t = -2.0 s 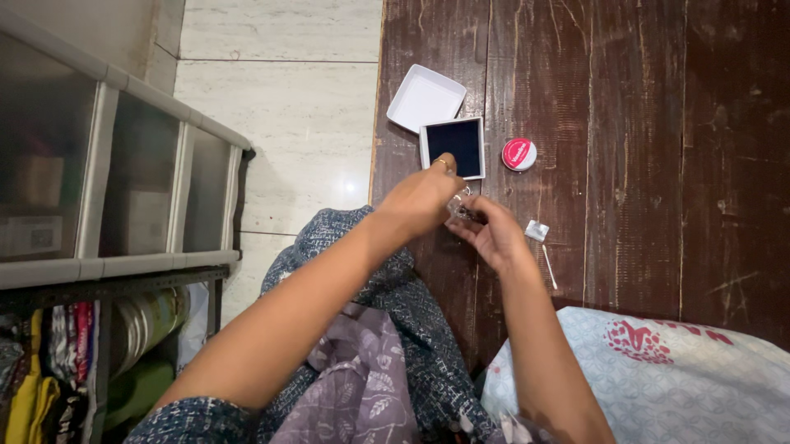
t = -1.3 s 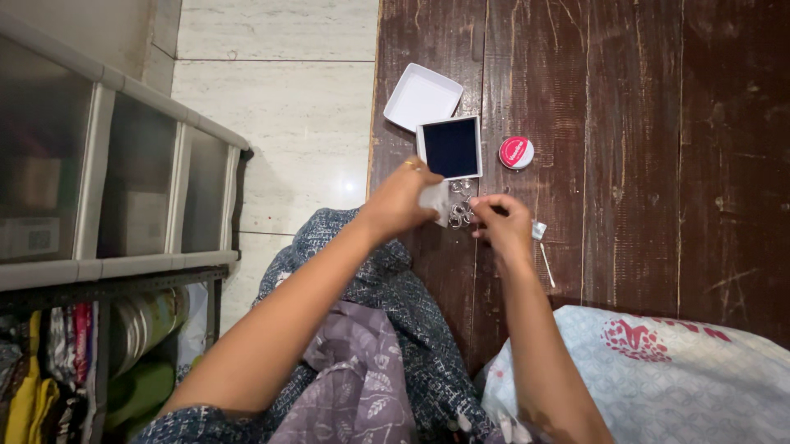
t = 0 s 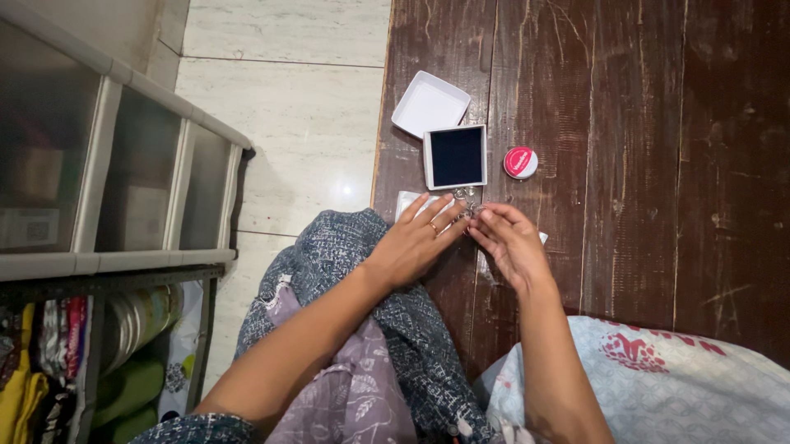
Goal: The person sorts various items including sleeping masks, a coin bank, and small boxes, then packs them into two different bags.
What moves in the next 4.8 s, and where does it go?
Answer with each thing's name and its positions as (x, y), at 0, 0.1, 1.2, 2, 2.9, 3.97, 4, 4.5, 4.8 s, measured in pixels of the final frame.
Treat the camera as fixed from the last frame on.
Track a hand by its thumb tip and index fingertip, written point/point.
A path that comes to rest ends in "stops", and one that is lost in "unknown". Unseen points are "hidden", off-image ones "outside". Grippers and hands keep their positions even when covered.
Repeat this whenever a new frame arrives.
left hand: (440, 243)/(465, 216) (440, 243)/(465, 216) (449, 202)/(447, 211) (439, 187)/(466, 212) (420, 175)/(460, 197) (438, 191)/(470, 218) (440, 191)/(471, 219) (437, 183)/(472, 210) (437, 180)/(471, 208)
right hand: (491, 214)/(487, 209) (491, 213)/(489, 209) (492, 214)/(495, 209) (474, 210)/(475, 204) (469, 236)/(477, 213) (483, 214)/(481, 205) (483, 213)/(482, 204) (490, 210)/(486, 200) (475, 214)/(490, 186)

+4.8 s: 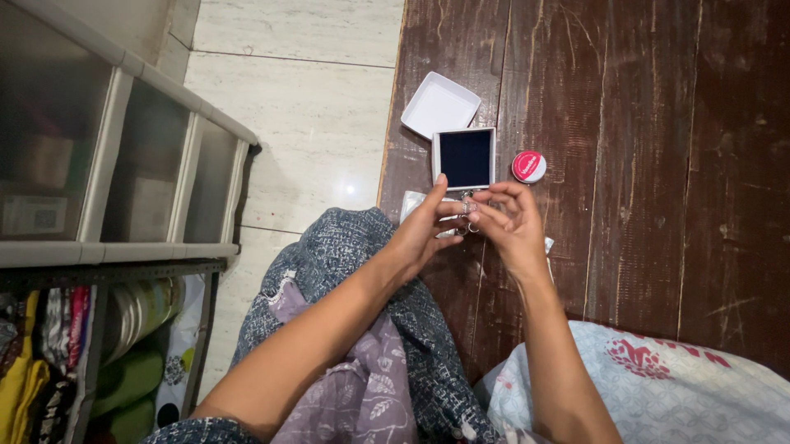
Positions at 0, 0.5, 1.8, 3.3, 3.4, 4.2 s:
left hand: (439, 179)/(472, 209) (440, 179)/(469, 210) (429, 178)/(470, 213) (427, 182)/(470, 216) (430, 181)/(472, 217) (420, 176)/(469, 209)
right hand: (475, 215)/(491, 188) (461, 214)/(474, 187) (489, 213)/(484, 205) (486, 216)/(479, 211) (486, 215)/(483, 213) (465, 247)/(463, 226)

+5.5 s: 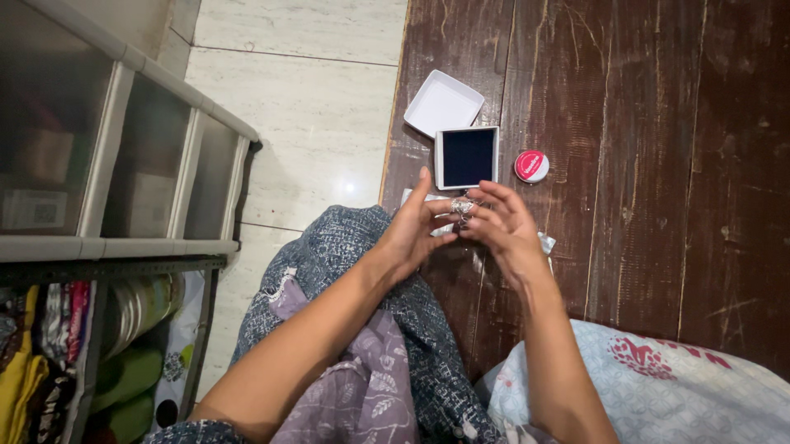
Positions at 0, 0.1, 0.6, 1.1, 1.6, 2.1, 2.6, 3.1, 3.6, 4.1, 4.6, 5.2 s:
small clear plastic pouch: (427, 208) (427, 208) (427, 208) (427, 208) (427, 208) (427, 208) (427, 208) (427, 208) (448, 215) (455, 217) (451, 216) (430, 211)
bunch of silver rings: (459, 207) (458, 205) (452, 201) (454, 204) (453, 207) (459, 211) (473, 223) (480, 237) (487, 251) (501, 231) (468, 225) (468, 225)
left hand: (421, 171)/(472, 208) (427, 175)/(466, 205) (457, 207)/(467, 204) (430, 176)/(462, 206) (425, 175)/(463, 212) (439, 181)/(464, 210) (489, 245)/(476, 237) (481, 251)/(483, 234) (432, 231)/(441, 187) (433, 240)/(442, 189) (444, 234)/(438, 195) (440, 231)/(434, 195)
right hand: (472, 221)/(483, 186) (483, 215)/(486, 188) (477, 224)/(481, 217) (476, 209)/(472, 202) (476, 213)/(477, 205) (467, 221)/(475, 200) (499, 217)/(473, 210) (493, 218)/(476, 216) (487, 232)/(476, 226) (491, 224)/(490, 224) (497, 215)/(492, 201) (462, 212)/(464, 201)

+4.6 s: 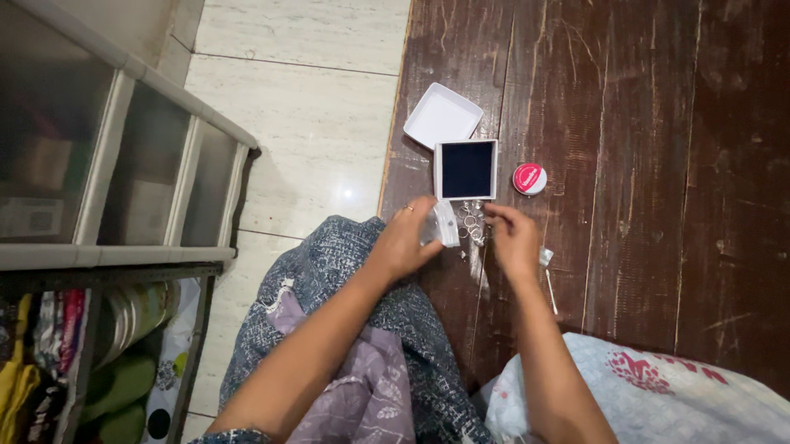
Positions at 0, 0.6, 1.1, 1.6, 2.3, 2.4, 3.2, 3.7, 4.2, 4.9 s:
small clear plastic pouch: (443, 223) (433, 221) (429, 224) (425, 220) (424, 231) (419, 225) (424, 219) (422, 220) (420, 220) (416, 212)
left hand: (442, 239)/(435, 201) (438, 236)/(431, 201) (439, 238)/(429, 208) (435, 234)/(432, 208) (429, 239)/(427, 214) (424, 238)/(427, 209) (430, 227)/(425, 208) (435, 227)/(429, 214) (438, 225)/(430, 213) (437, 217)/(423, 205)
right hand: (494, 219)/(489, 205) (459, 217)/(460, 206) (448, 219)/(445, 211) (434, 230)/(432, 222) (432, 231)/(422, 233) (431, 224)/(431, 226) (480, 214)/(488, 213) (472, 212)/(467, 211) (443, 222)/(451, 220) (456, 228)/(462, 224)

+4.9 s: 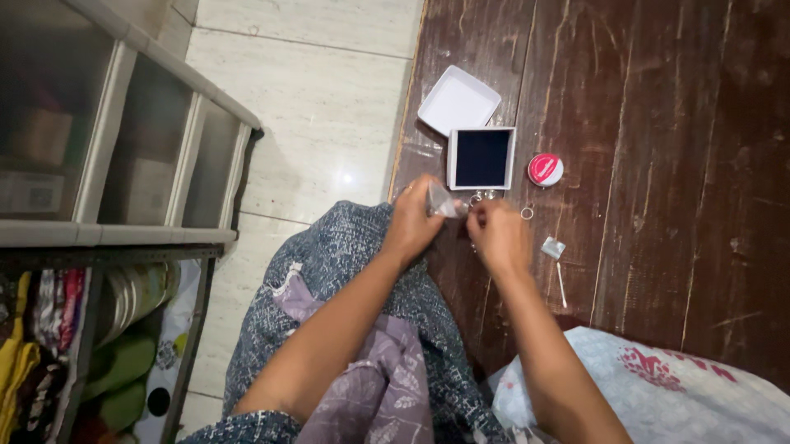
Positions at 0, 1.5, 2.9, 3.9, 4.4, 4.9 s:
left hand: (454, 205)/(439, 193) (457, 195)/(439, 175) (451, 203)/(439, 183) (449, 203)/(439, 183) (445, 207)/(443, 188) (470, 217)/(437, 198)
right hand: (471, 218)/(477, 213) (474, 217)/(482, 216) (472, 213)/(476, 204) (454, 202)/(460, 194) (453, 204)/(463, 206) (475, 242)/(483, 228)

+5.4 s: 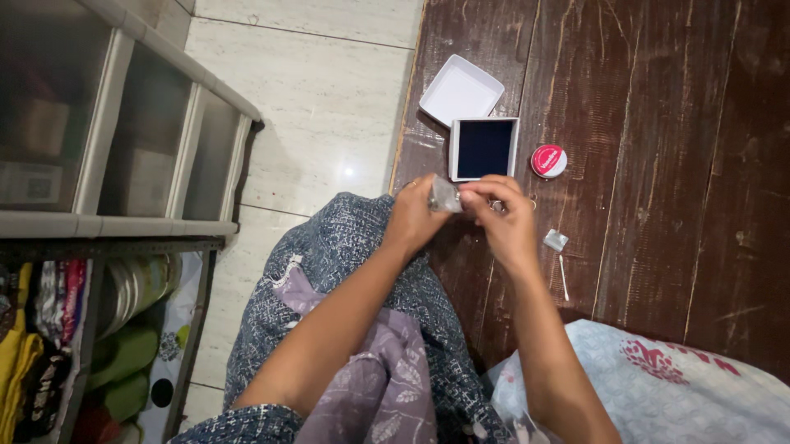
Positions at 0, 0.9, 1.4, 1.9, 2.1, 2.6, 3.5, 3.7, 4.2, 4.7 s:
silver ring: hidden hidden hidden (483, 221) (483, 221) (481, 221) (462, 207) hidden hidden hidden
right hand: (468, 198)/(466, 190) (486, 214)/(486, 208) (456, 206)/(465, 205) (504, 203)/(505, 197) (484, 230)/(489, 219) (487, 214)/(494, 211) (468, 202)/(466, 199) (451, 207)/(455, 193) (489, 213)/(497, 205) (454, 202)/(463, 199)

